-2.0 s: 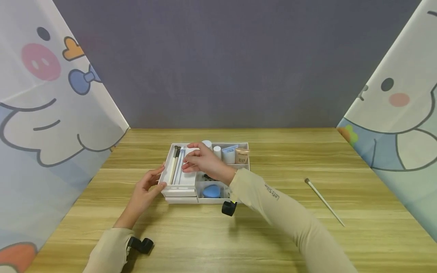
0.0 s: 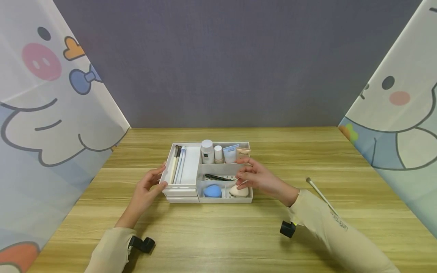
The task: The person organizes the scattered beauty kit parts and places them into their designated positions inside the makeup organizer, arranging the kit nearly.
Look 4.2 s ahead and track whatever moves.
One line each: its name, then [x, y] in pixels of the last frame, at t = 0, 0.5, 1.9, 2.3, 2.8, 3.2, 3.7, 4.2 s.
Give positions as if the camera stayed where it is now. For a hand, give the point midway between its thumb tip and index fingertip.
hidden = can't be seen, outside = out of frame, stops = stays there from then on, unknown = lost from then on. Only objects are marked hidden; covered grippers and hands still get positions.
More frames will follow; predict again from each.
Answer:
right hand: [237, 171] [255, 175] [305, 179] [315, 182] [324, 193] [325, 197] [322, 198] [321, 197]

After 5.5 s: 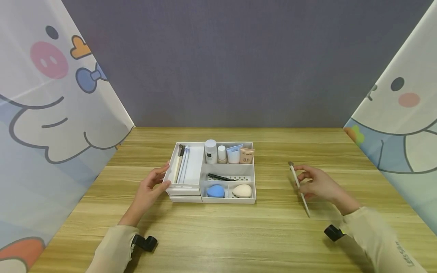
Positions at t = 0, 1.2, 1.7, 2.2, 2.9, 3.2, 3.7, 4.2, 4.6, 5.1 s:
pale green-white makeup brush with brown bristles: [300, 189] [280, 177] [268, 174] [255, 172] [241, 171] [232, 170] [214, 166] [205, 157] [197, 153] [195, 156]
right hand: [299, 182] [283, 168] [271, 166] [257, 166] [241, 164] [232, 164] [214, 158] [205, 149] [197, 145] [192, 150]

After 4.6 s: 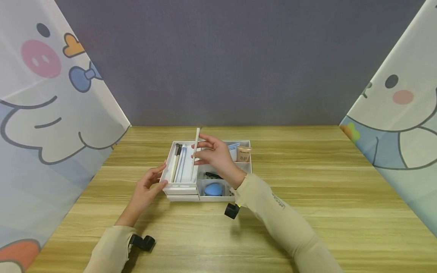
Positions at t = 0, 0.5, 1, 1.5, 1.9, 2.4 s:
pale green-white makeup brush with brown bristles: [195, 152] [192, 156] [190, 158] [185, 163] stops
right hand: [194, 144] [189, 149] [187, 152] [186, 156] [187, 156] unknown

